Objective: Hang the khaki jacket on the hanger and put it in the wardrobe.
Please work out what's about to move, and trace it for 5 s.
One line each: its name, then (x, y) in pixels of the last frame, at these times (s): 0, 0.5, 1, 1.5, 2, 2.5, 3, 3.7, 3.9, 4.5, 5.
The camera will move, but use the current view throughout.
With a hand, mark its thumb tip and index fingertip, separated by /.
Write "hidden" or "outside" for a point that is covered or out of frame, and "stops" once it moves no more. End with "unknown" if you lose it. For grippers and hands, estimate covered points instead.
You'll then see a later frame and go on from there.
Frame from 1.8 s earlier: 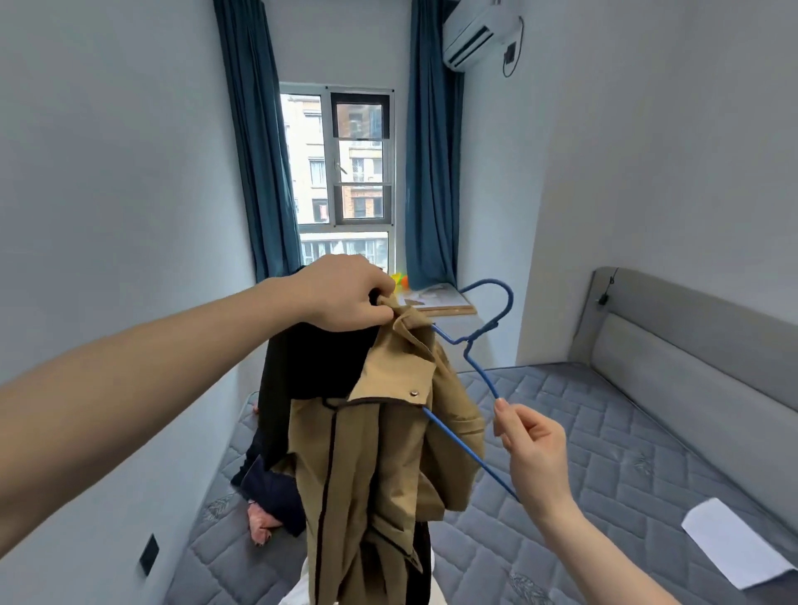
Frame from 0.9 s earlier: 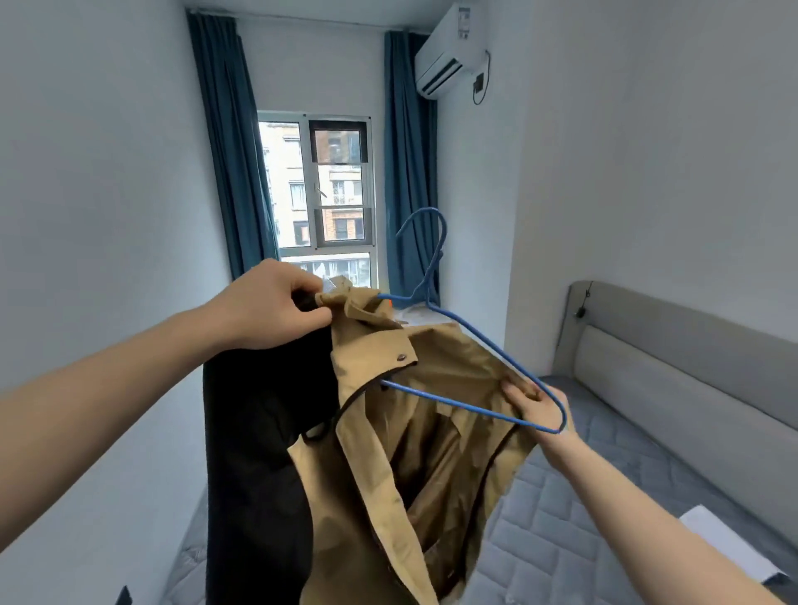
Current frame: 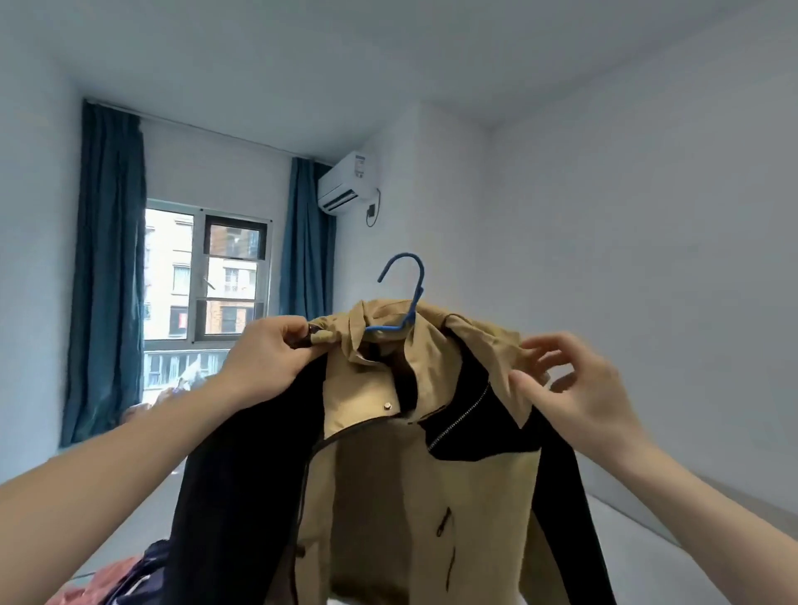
khaki and black jacket: (387, 462) (720, 554) outside hidden hidden hidden hidden hidden hidden hidden hidden
blue hanger: (401, 327) (756, 407) outside hidden hidden hidden hidden hidden hidden hidden hidden
left hand: (326, 344)/(301, 360) (638, 404)/(606, 408) outside unknown
right hand: (504, 378)/(511, 355) outside unknown

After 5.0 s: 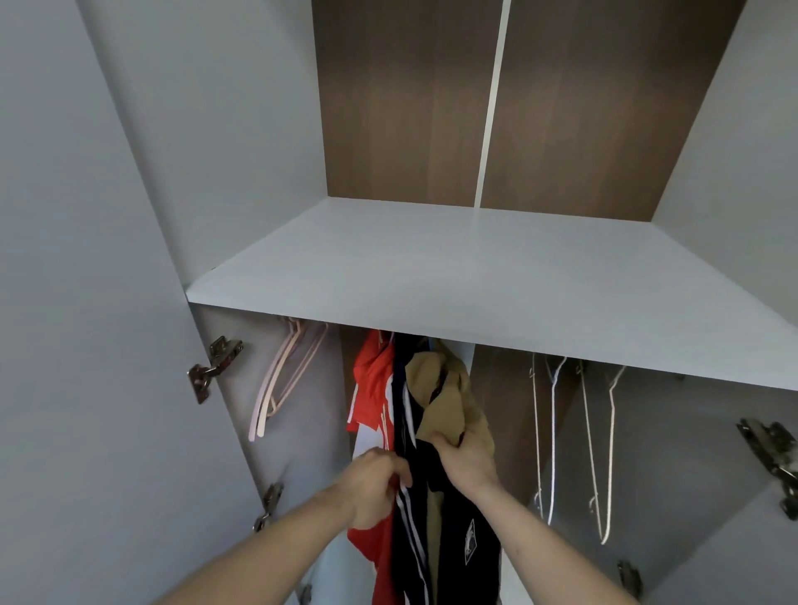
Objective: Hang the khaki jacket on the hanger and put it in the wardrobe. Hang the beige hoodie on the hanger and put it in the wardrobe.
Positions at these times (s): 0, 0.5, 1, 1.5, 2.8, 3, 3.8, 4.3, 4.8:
khaki and black jacket: (455, 474) (447, 492) (447, 492) (447, 492) hidden hidden hidden hidden hidden
white wire hanger: (546, 437) (544, 423) (517, 412) (410, 475) hidden hidden hidden hidden hidden
left hand: (379, 484)/(409, 480) (381, 498)/(402, 488) (348, 505)/(367, 490) outside unknown
right hand: (433, 428)/(438, 419) (532, 466)/(569, 458) (520, 465)/(509, 465) (343, 589)/(348, 600) unknown

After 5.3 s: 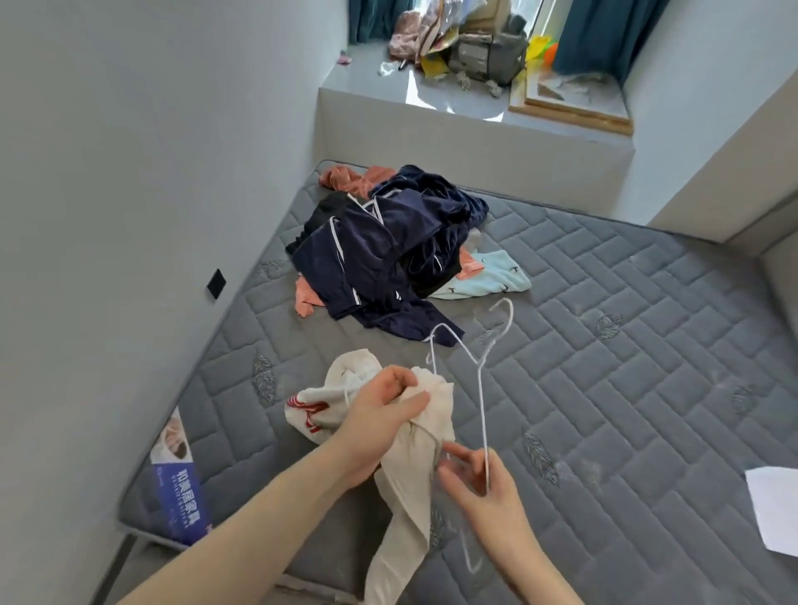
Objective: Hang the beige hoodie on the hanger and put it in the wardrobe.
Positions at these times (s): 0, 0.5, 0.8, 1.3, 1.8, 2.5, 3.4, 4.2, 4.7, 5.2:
white wire hanger: (468, 399) (584, 368) (614, 135) hidden hidden (413, 298) hidden hidden hidden hidden
beige hoodie with red stripes: (387, 449) (451, 542) (459, 566) (361, 504) (209, 541) (126, 466) outside (23, 533) (62, 543) outside
left hand: (427, 399)/(415, 393) outside (388, 484)/(356, 390) (225, 287)/(235, 288) outside outside unknown
right hand: (441, 475)/(462, 481) (513, 462)/(540, 446) (577, 389)/(649, 389) outside outside (401, 563)/outside unknown

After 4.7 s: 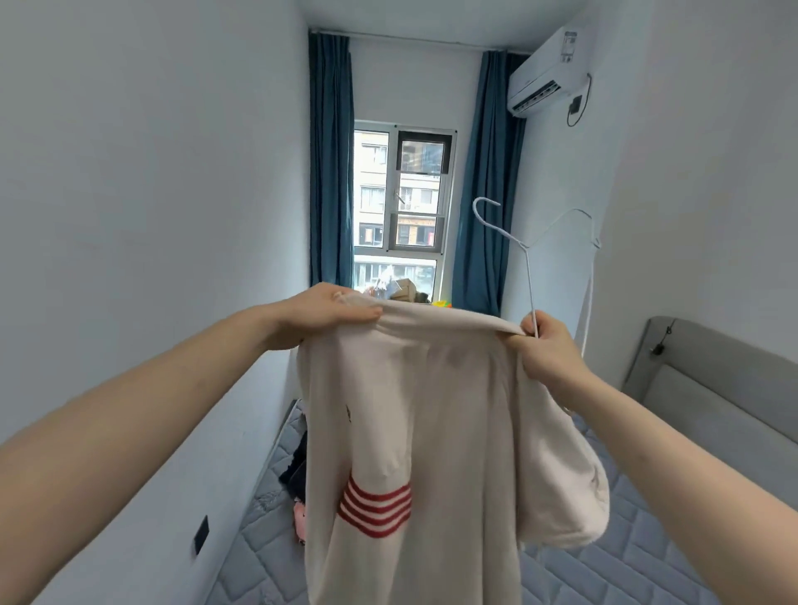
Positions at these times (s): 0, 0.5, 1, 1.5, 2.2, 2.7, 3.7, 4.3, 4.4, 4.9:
white wire hanger: (555, 281) (492, 331) (549, 297) (601, 301) (517, 356) (499, 345) hidden (529, 362) (516, 368) (451, 399)
beige hoodie with red stripes: (424, 449) (422, 461) (481, 478) (483, 479) (414, 448) (401, 435) (450, 442) (386, 472) (370, 481) (302, 497)
left hand: (380, 320)/(379, 322) (451, 303)/(461, 312) (427, 542)/(399, 461) (366, 428)/(356, 431) (375, 254)/(355, 259) (377, 239)/(365, 244) (405, 500)/(399, 507) (379, 330)/(382, 348) (368, 331)/(364, 345) (328, 339)/(316, 338)
right hand: (507, 335)/(532, 334) (460, 367)/(479, 376) (499, 354)/(516, 347) (575, 363)/(592, 352) (532, 430)/(553, 406) (495, 401)/(531, 387) (474, 317)/(476, 298) (512, 408)/(552, 414) (524, 393)/(547, 422) (517, 405)/(498, 414)

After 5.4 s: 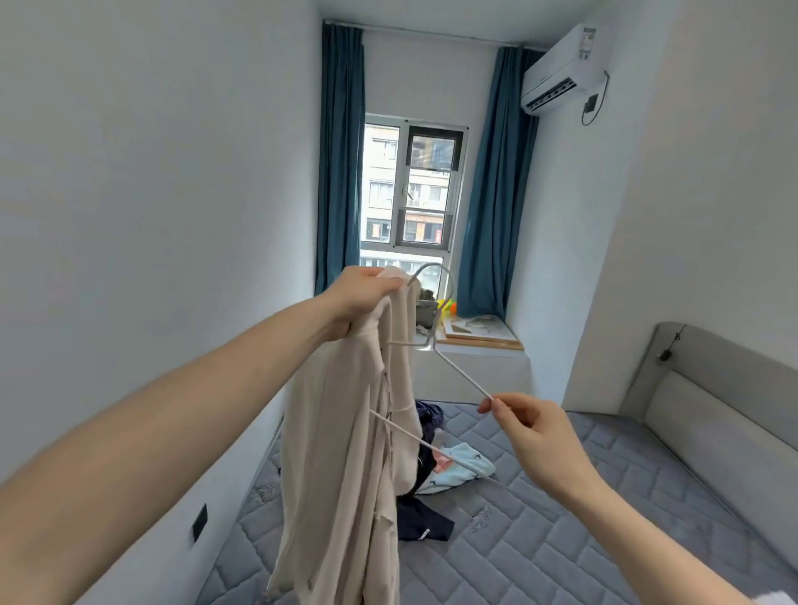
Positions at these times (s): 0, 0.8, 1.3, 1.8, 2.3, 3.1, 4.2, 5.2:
white wire hanger: (430, 380) (491, 350) (530, 316) (450, 393) (459, 254) (489, 327) (569, 367) outside
beige hoodie with red stripes: (349, 443) (369, 429) (383, 434) (387, 451) (413, 449) (456, 494) (526, 516) outside
left hand: (405, 279)/(403, 285) (398, 283)/(374, 282) (422, 259)/(391, 259) (356, 316)/(325, 310) (361, 300)/(334, 313) (437, 374)/(435, 370) (530, 416)/(535, 413) outside
right hand: (495, 398)/(482, 415) (535, 431)/(553, 413) (443, 456)/(402, 496) (559, 366)/(557, 378) (486, 406)/(472, 373) (591, 416)/(625, 457) (660, 502)/(700, 557) outside

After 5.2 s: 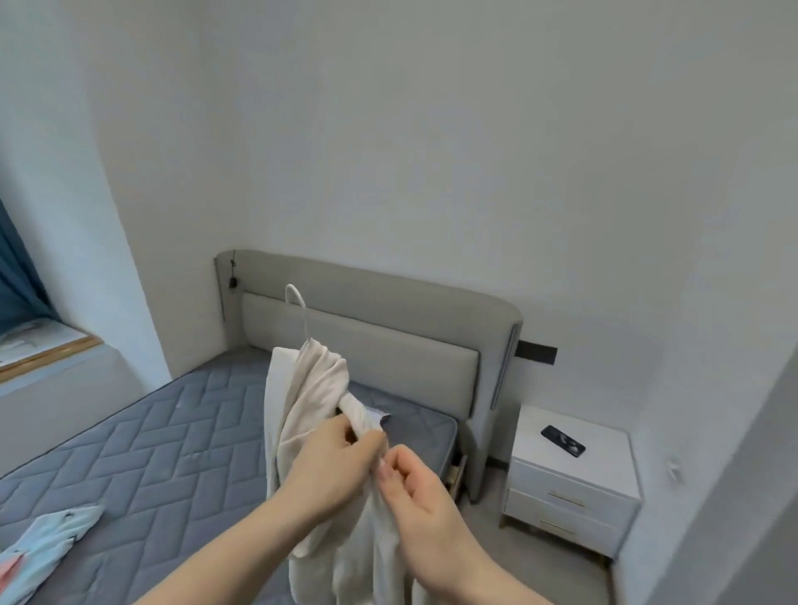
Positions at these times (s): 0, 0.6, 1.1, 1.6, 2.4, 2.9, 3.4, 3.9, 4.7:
white wire hanger: (305, 334) (526, 322) (795, 375) outside outside outside outside outside hidden
beige hoodie with red stripes: (337, 486) (476, 457) (732, 511) outside outside outside outside outside hidden
left hand: (386, 436)/(363, 458) (476, 386)/(465, 405) (699, 425)/(667, 432) outside outside outside outside outside (641, 474)/(639, 459)
right hand: (377, 462)/(387, 489) (597, 510)/(595, 491) outside outside outside outside outside outside (710, 443)/(694, 425)

